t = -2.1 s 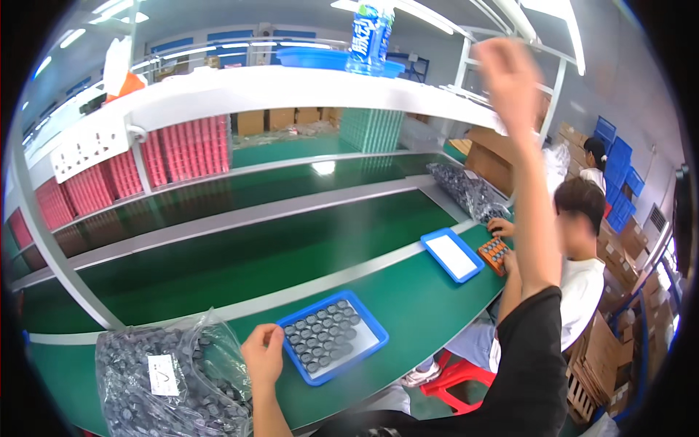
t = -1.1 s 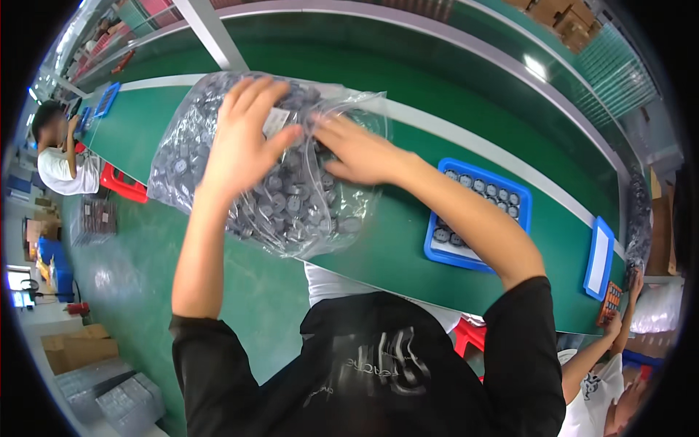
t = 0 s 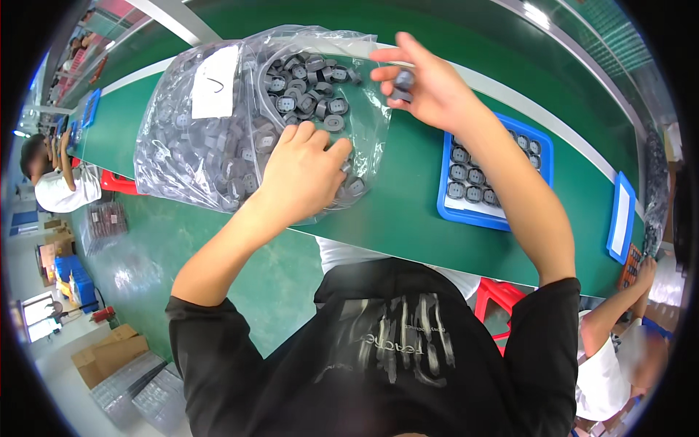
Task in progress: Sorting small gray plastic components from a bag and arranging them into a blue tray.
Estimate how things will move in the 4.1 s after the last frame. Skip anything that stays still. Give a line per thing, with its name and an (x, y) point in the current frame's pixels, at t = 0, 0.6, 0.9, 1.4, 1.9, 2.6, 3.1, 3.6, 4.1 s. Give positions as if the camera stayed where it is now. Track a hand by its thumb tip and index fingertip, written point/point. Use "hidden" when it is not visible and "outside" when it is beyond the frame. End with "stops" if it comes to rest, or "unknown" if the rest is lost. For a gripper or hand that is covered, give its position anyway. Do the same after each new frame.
clear plastic bag of gray components: (257, 122) (270, 122) stops
small gray plastic component: (404, 80) (597, 193) (570, 214) (567, 213) (563, 212) (560, 209) (537, 198) (528, 189) (528, 189)
small gray plastic component: (401, 95) hidden hidden hidden hidden hidden hidden (557, 200) hidden
small gray plastic component: hidden hidden hidden hidden (407, 192) (402, 194) (526, 218) hidden hidden
left hand: (333, 167)/(337, 148) (276, 84)/(256, 74) (295, 80)/(266, 76) (395, 188)/(387, 179) (390, 204)/(393, 187) (389, 206)/(397, 197) (508, 228)/(514, 226) (505, 211)/(508, 207) (506, 215)/(504, 215)
right hand: (390, 48)/(370, 64) (605, 190)/(591, 178) (574, 211)/(571, 201) (556, 211)/(560, 206) (562, 222)/(564, 216) (561, 220)/(564, 213) (540, 209)/(543, 203) (542, 201)/(542, 190) (547, 219)/(553, 218)

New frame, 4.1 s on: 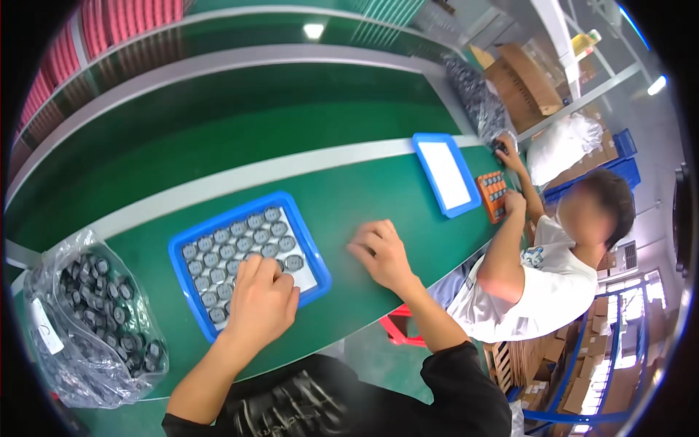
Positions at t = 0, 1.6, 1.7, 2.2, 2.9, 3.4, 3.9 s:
left hand: (292, 286)/(286, 289) outside/(388, 428) outside/(386, 428) (376, 435)/(381, 417) (376, 409)/(374, 402) (341, 407)/(339, 409) (183, 329)/(192, 324)
right hand: (352, 246)/(357, 241) (319, 266)/(315, 249) (319, 266)/(316, 249) (320, 265)/(320, 251) (318, 265)/(320, 252) (324, 243)/(326, 227) (304, 260)/(308, 240)

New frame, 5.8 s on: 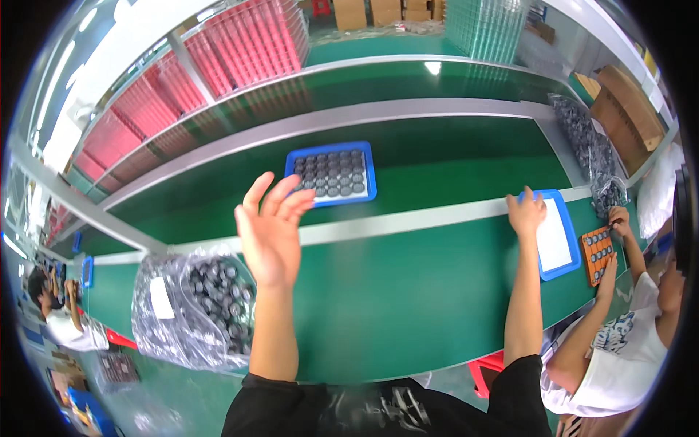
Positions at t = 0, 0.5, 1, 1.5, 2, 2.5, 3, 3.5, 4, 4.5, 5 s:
blue tray with white liner: (552, 234) (425, 272) (326, 293) (326, 293) (333, 296) (347, 298) (337, 298) stops
handful of gray plastic components: hidden hidden hidden hidden (247, 259) (345, 276) hidden hidden hidden hidden hidden
small gray plastic component: hidden hidden hidden hidden hidden (324, 284) (318, 304) (298, 318) stops
left hand: (231, 210)/(269, 171) outside (183, 365)/(187, 316) (278, 342)/(268, 330) (315, 325)/(315, 303) (315, 297)/(319, 275) (320, 310)/(324, 296) (322, 276)/(323, 267) (332, 279)/(326, 272) (309, 274)/(308, 265) (312, 273)/(311, 263)
right hand: (510, 198)/(527, 188) (369, 293)/(382, 255) (238, 305)/(227, 277) (235, 304)/(210, 274) (249, 274)/(242, 255) (354, 294)/(338, 263) (343, 276)/(332, 263) (359, 269)/(367, 269) (373, 281)/(366, 271) (338, 273)/(332, 265) (336, 272)/(330, 267)

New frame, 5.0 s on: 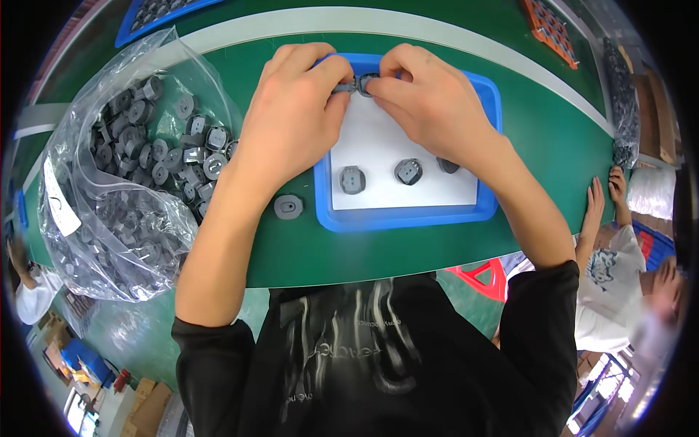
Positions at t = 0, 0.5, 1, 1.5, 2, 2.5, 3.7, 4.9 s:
small gray plastic component: (352, 179) (351, 155) (350, 130) (349, 115) (342, 107) stops
small gray plastic component: hidden (410, 130) (378, 132) (370, 113) (372, 107) stops
small gray plastic component: (287, 206) (287, 206) (287, 206) (287, 206) (287, 206) (288, 216) (285, 174) (336, 127)
small gray plastic component: (407, 172) (407, 172) (407, 172) (407, 172) (407, 172) (386, 143) (382, 141) (370, 131)
left hand: (339, 95)/(344, 76) (337, 181)/(358, 154) (325, 135)/(347, 112) (329, 121)/(341, 110) (322, 116)/(336, 92) (282, 226)/(284, 201) (271, 199)/(279, 182) (356, 152)/(370, 132)
right hand: (383, 99)/(378, 88) (416, 144)/(409, 113) (387, 144)/(389, 122) (383, 126)/(388, 121) (424, 161)/(408, 143) (401, 159)/(393, 131) (399, 156)/(393, 145) (427, 134)/(420, 96)

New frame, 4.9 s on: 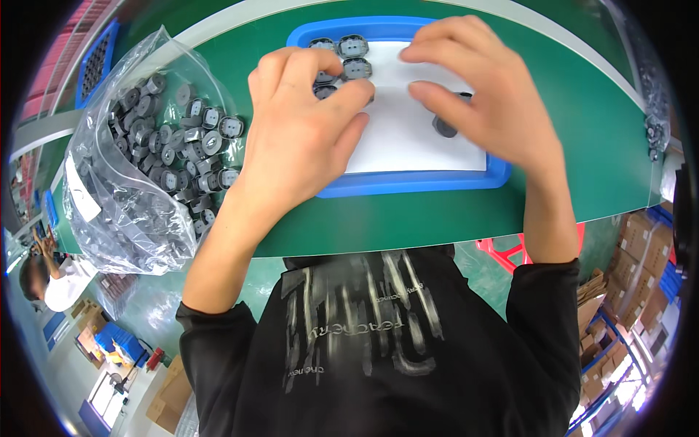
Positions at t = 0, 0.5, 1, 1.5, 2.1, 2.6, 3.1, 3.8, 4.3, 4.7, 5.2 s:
small gray plastic component: hidden hidden (337, 139) (337, 127) (332, 122) stops
small gray plastic component: hidden (444, 103) (428, 124) (395, 115) (385, 122) (364, 120) stops
small gray plastic component: hidden hidden hidden hidden hidden hidden hidden hidden (273, 170) (270, 156) (336, 155)
small gray plastic component: hidden hidden hidden hidden hidden hidden (428, 147) (404, 138) (401, 145) (373, 160) (370, 148)
small gray plastic component: hidden hidden hidden hidden hidden hidden (262, 135) (242, 123) stops
left hand: (351, 117)/(359, 94) (403, 113)/(408, 94) (324, 162)/(328, 153) (325, 148)/(325, 133) (281, 130)/(276, 108) (235, 142)/(241, 109) (248, 153)/(242, 125) (284, 187)/(295, 162) (272, 180)/(266, 157) (267, 179)/(266, 166) (321, 172)/(323, 162)
right hand: (423, 92)/(406, 52) (436, 110)/(436, 93) (441, 126)/(431, 103) (409, 125)/(388, 107) (411, 136)/(397, 125) (386, 135)/(371, 126) (444, 144)/(433, 120) (431, 152)/(416, 134) (429, 157)/(418, 141) (399, 171)/(389, 162) (390, 166)/(386, 155)

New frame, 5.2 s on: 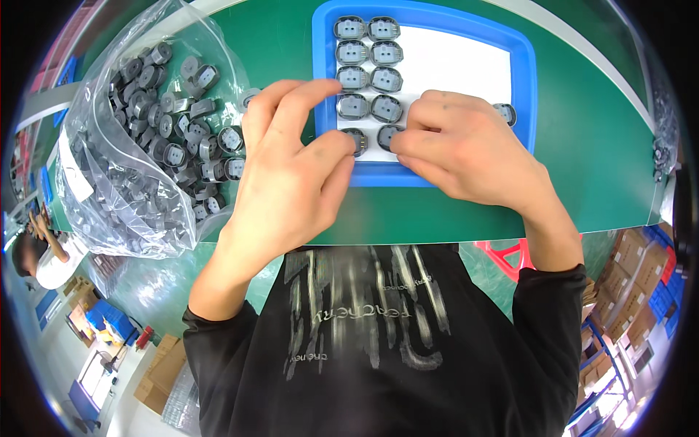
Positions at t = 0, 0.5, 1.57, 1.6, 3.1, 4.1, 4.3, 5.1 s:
small gray plastic component: (503, 114) (503, 114) (503, 114) (503, 114) (503, 114) (503, 114) (502, 119) (470, 93)
left hand: (336, 159)/(341, 148) (332, 145)/(341, 136) (373, 148)/(376, 76) (374, 148)/(376, 76) unknown
right hand: (409, 159)/(408, 146) (403, 154)/(402, 138) (411, 120)/(407, 82) (410, 120)/(406, 81) (406, 136)/(402, 101) (502, 117)/(484, 72) (508, 129)/(485, 94) (484, 109)/(476, 91)

